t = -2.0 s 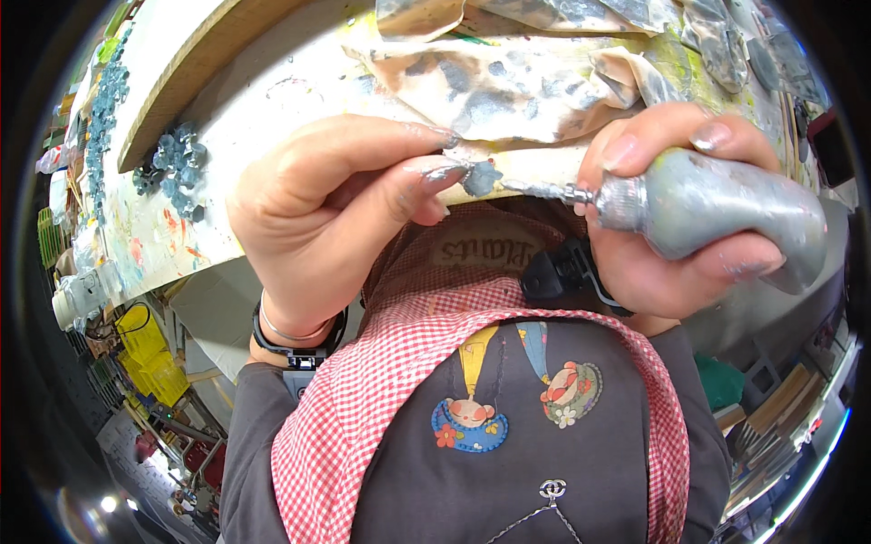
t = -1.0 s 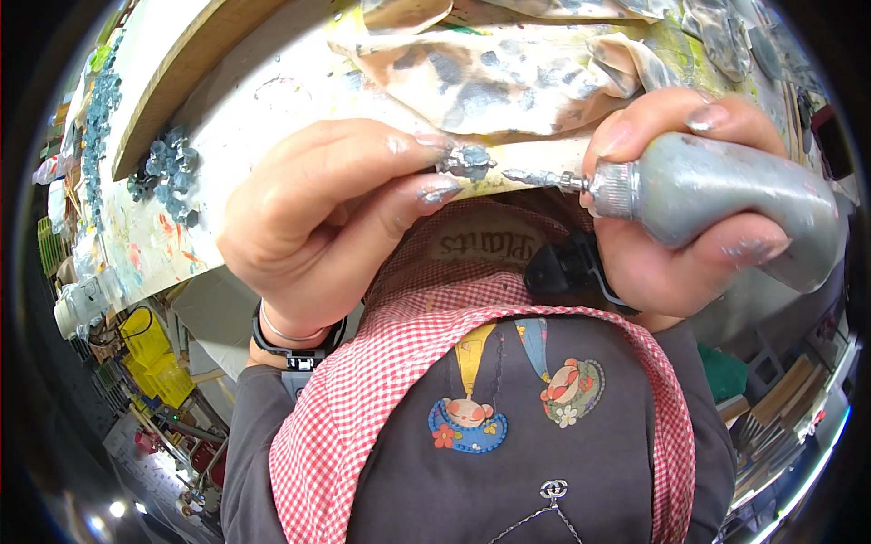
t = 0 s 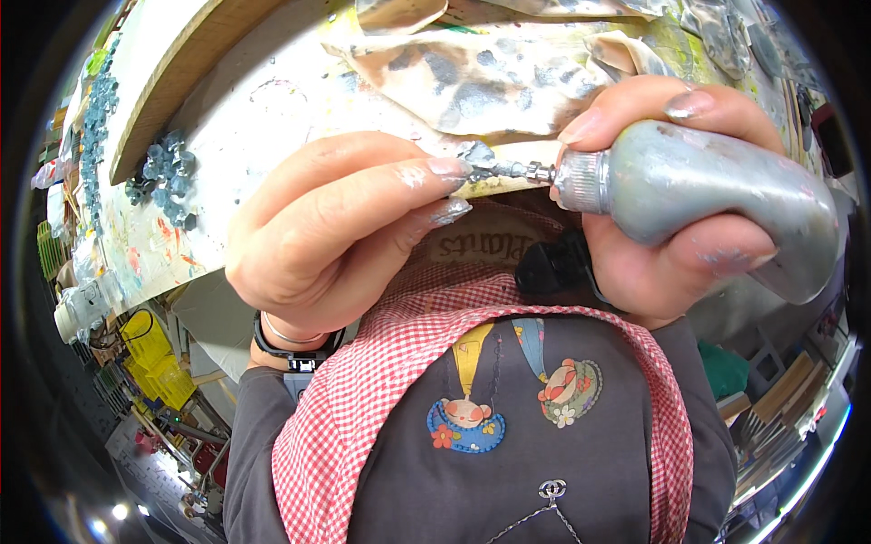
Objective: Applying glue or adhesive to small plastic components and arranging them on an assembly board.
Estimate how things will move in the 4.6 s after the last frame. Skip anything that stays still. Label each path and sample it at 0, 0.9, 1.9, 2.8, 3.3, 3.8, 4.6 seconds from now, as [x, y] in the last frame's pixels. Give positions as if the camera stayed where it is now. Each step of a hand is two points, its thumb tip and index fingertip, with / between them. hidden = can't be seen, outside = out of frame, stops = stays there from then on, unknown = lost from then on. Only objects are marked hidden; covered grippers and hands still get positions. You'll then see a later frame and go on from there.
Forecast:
gray squeeze bottle with metal nozzle: [705, 186] [709, 210] [702, 201] [706, 181] [720, 180] [700, 182] [730, 211]
left hand: [436, 203]/[443, 166] [420, 195]/[425, 157] [434, 168]/[430, 138] [430, 172]/[430, 144] [432, 168]/[427, 143] [431, 159]/[425, 145] [394, 155]/[398, 133]
right hand: [770, 321]/[726, 98] [774, 312]/[726, 118] [760, 326]/[709, 107] [785, 295]/[688, 84] [795, 277]/[702, 79] [780, 318]/[775, 127] [751, 342]/[704, 112]

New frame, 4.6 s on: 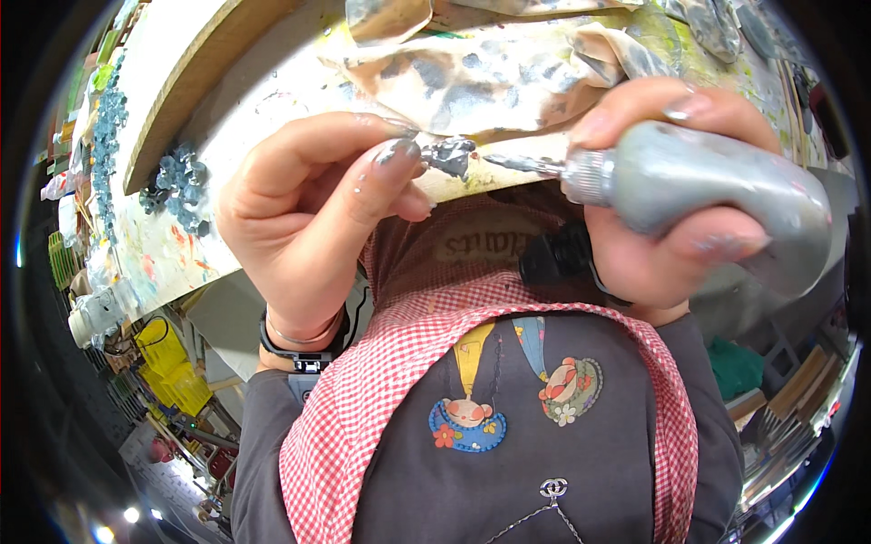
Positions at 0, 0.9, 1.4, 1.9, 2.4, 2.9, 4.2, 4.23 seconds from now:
gray squeeze bottle with metal nozzle: [708, 184] [704, 159] [714, 177] [711, 177] [718, 196] [766, 193] [780, 181] [781, 181]
small blue-gray plastic component: [450, 155] [455, 144] [459, 147] [467, 146] [466, 160] [393, 125] outside outside
left hand: [385, 155]/[389, 135] [394, 174]/[393, 136] [396, 171]/[399, 135] [401, 167]/[407, 137] [408, 160]/[405, 139] [356, 145]/[345, 111] outside outside
right hand: [743, 320]/[672, 88] [795, 279]/[708, 84] [797, 295]/[705, 95] [768, 321]/[702, 94] [772, 307]/[729, 106] [799, 264]/[746, 114] [792, 207]/[762, 130] [792, 208]/[762, 130]

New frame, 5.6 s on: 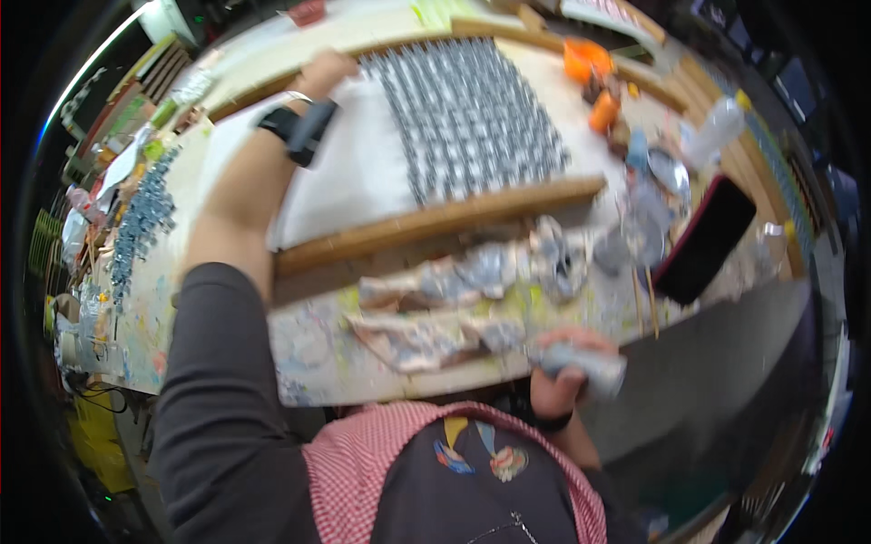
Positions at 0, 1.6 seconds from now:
gray squeeze bottle with metal nozzle: [582, 366] [670, 460]
left hand: [353, 87]/[350, 80] [502, 296]/[504, 288]
right hand: [576, 381]/[584, 339] [688, 473]/[680, 437]

